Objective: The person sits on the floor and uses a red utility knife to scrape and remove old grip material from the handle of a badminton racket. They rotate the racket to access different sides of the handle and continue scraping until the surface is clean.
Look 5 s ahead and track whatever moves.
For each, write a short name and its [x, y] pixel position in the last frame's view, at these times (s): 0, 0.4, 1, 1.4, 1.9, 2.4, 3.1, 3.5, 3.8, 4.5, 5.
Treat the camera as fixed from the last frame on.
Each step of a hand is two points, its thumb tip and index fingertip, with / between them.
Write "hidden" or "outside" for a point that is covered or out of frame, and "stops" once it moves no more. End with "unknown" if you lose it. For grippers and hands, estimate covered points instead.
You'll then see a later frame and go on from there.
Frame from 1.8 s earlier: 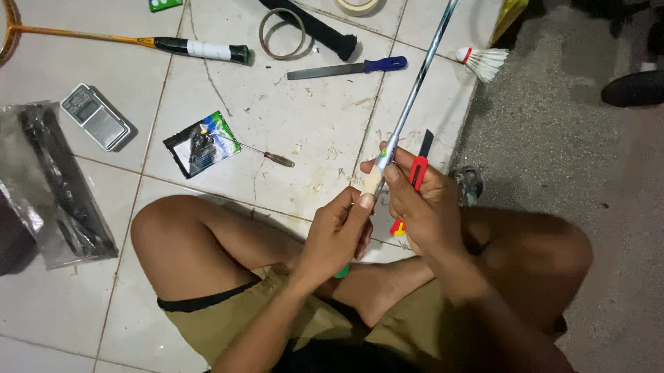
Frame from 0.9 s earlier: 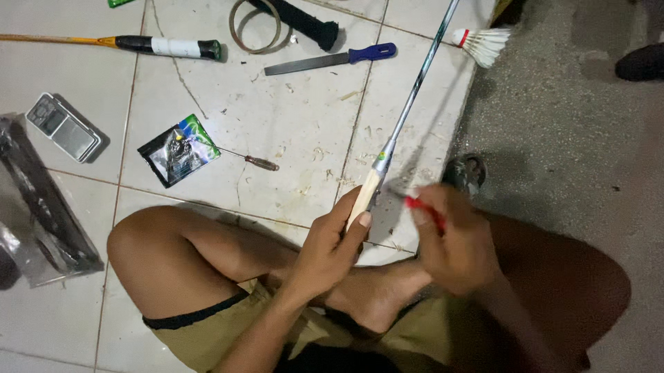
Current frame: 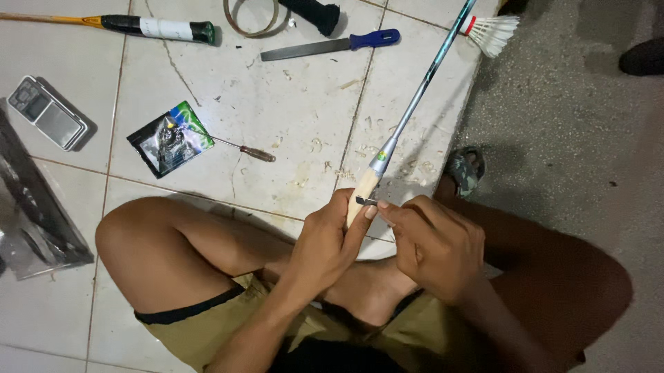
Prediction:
blue-silver badminton racket with bare wooden handle: [393, 139] [395, 143] [396, 145] [392, 149] [390, 153] [380, 148] [390, 146] [386, 139] [384, 125] [399, 103] [408, 83]
red utility knife: [394, 210] [392, 213] [389, 213] [388, 210] [388, 205] [386, 208] [422, 205] [382, 226] [402, 220] [444, 214] [469, 211]
left hand: [368, 211]/[362, 209] [367, 212]/[361, 208] [365, 212]/[359, 211] [362, 208]/[353, 218] [365, 202]/[342, 221] [363, 201]/[337, 219] [350, 216]/[374, 214] [352, 246]/[368, 183] [353, 230]/[362, 179] [363, 223]/[373, 185] [370, 210]/[383, 159]
right hand: [394, 217]/[383, 216] [394, 221]/[384, 225] [389, 217]/[377, 217] [389, 218]/[379, 216] [389, 212]/[382, 210] [385, 204]/[382, 199] [423, 207]/[419, 189] [374, 229]/[367, 225] [400, 217]/[387, 208] [434, 216]/[427, 194] [461, 215]/[453, 195]

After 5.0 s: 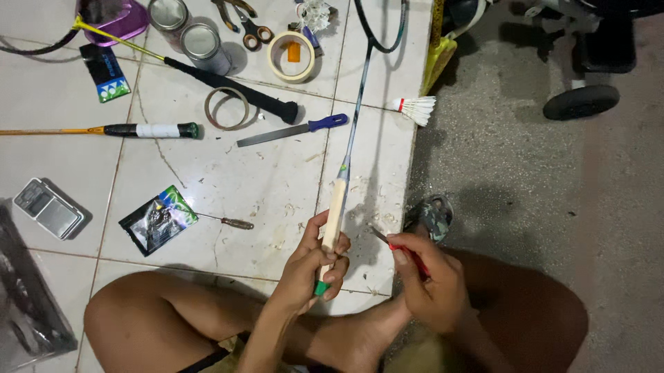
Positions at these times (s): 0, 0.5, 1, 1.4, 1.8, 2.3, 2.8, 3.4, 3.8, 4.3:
red utility knife: [407, 252] [412, 250] [387, 252] [378, 262] [370, 266] [362, 257] [358, 259] [353, 248] [353, 247] [351, 241]
left hand: [332, 261]/[338, 217] [342, 255]/[339, 210] [338, 252]/[339, 222] [348, 272]/[341, 217] [350, 275]/[339, 218] [345, 259]/[336, 219] [343, 257]/[345, 233] [341, 249]/[342, 254] [340, 250]/[337, 258] [341, 245]/[336, 254]
right hand: [401, 257]/[394, 240] [405, 253]/[398, 238] [384, 257]/[377, 243] [378, 264]/[368, 254] [373, 268]/[359, 265] [366, 258]/[351, 253] [365, 260]/[346, 257] [358, 246]/[344, 249] [357, 244]/[339, 244] [357, 245]/[344, 240]

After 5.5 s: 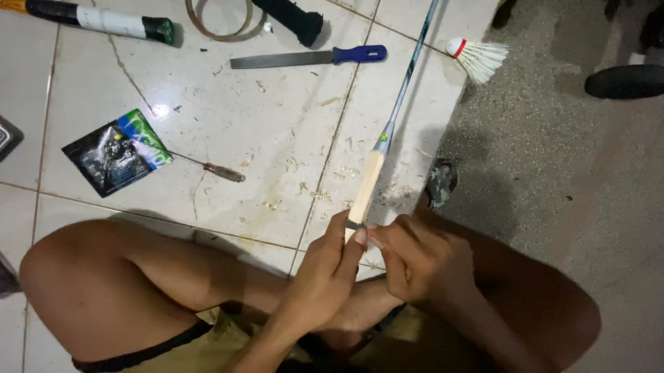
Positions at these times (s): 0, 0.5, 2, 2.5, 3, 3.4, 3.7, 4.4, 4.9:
blue-silver badminton racket with bare wooden handle: [391, 122] [389, 123] [385, 122] [388, 122] [387, 128] [386, 128] [385, 132] [375, 132] [371, 142]
red utility knife: [384, 235] [383, 223] [374, 217] [377, 215] [388, 194] [377, 215] [378, 217] [369, 208] [367, 212]
left hand: [359, 234]/[361, 218] [361, 224]/[354, 234] [354, 214]/[353, 202] [356, 214]/[348, 224] [360, 205]/[346, 219] [351, 211]/[359, 209] [355, 212]/[351, 221] [351, 205]/[344, 211] [345, 202]/[338, 222]
right hand: [388, 234]/[374, 237] [395, 227]/[373, 222] [375, 210]/[381, 229] [384, 217]/[365, 211] [396, 204]/[381, 193] [374, 213]/[376, 223] [383, 223]/[366, 215] [365, 208]/[361, 215] [364, 212]/[359, 217]

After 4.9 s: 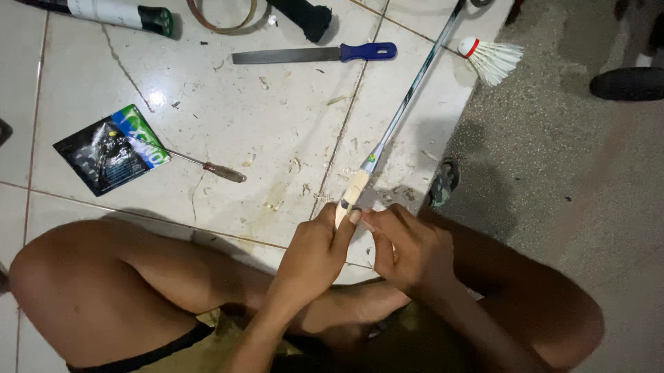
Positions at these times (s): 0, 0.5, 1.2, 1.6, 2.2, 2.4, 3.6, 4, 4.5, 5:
blue-silver badminton racket with bare wooden handle: [381, 146] [380, 144] [368, 145] [368, 149] [368, 149] [366, 150] [490, 227] [563, 291] [623, 361] outside
red utility knife: [377, 222] [381, 211] [374, 207] [370, 211] [375, 205] [373, 204] [492, 273] [569, 334] outside outside
left hand: [352, 209]/[343, 228] [353, 196]/[339, 224] [348, 199]/[334, 222] [346, 203]/[339, 205] [348, 196]/[332, 226] [347, 191]/[331, 223] [408, 342]/[423, 307] outside/[452, 351] outside outside
right hand: [373, 222]/[367, 226] [374, 211]/[373, 217] [365, 207]/[364, 209] [365, 208]/[360, 213] [368, 206]/[365, 207] [368, 199]/[363, 202] [471, 254]/[454, 218] [568, 327]/[530, 266] outside/[586, 316] outside/[603, 331]

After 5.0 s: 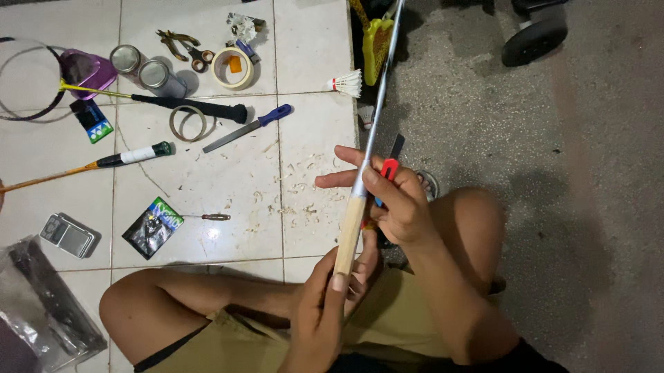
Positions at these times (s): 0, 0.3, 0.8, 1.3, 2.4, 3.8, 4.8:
blue-silver badminton racket with bare wooden handle: [365, 164] [376, 162] [385, 151] [383, 154] [376, 159] [275, 163] [280, 168]
red utility knife: [386, 178] [391, 174] [404, 154] [401, 153] [394, 163] [297, 231] [294, 230]
left hand: [338, 275]/[350, 246] [359, 283]/[353, 246] [371, 302]/[365, 250] [365, 314]/[360, 254] [352, 291]/[355, 254] [265, 230]/[271, 207] [262, 230]/[269, 219]
right hand: [367, 173]/[338, 155] [367, 168]/[354, 148] [388, 149]/[364, 119] [384, 149]/[363, 119] [374, 161]/[359, 126] [281, 232]/[283, 233] [278, 232]/[281, 231]

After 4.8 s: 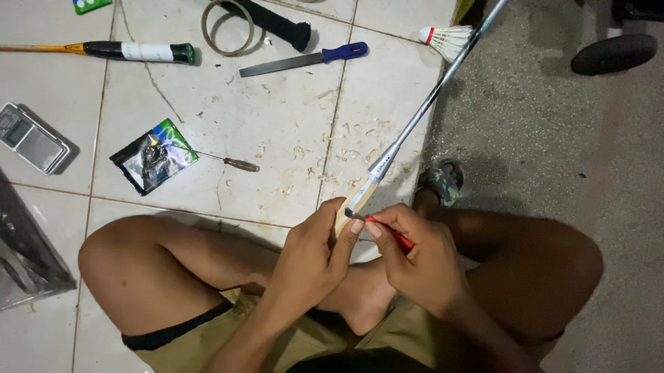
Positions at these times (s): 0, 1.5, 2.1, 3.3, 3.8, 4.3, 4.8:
blue-silver badminton racket with bare wooden handle: [396, 145] [390, 166] [394, 154] [389, 138] [383, 112] [404, 118] [423, 125]
red utility knife: [392, 233] [392, 226] [384, 226] [416, 208] [413, 217] [382, 240] [386, 240]
left hand: [356, 225]/[355, 206] [359, 219]/[327, 228] [350, 214]/[341, 218] [343, 215]/[355, 187] [340, 213]/[348, 183] [356, 238]/[356, 220] [358, 236]/[357, 210]
right hand: [371, 230]/[370, 228] [375, 221]/[379, 219] [367, 219]/[364, 217] [416, 201]/[399, 198] [415, 212]/[402, 203] [370, 243]/[371, 236] [372, 241]/[376, 244]

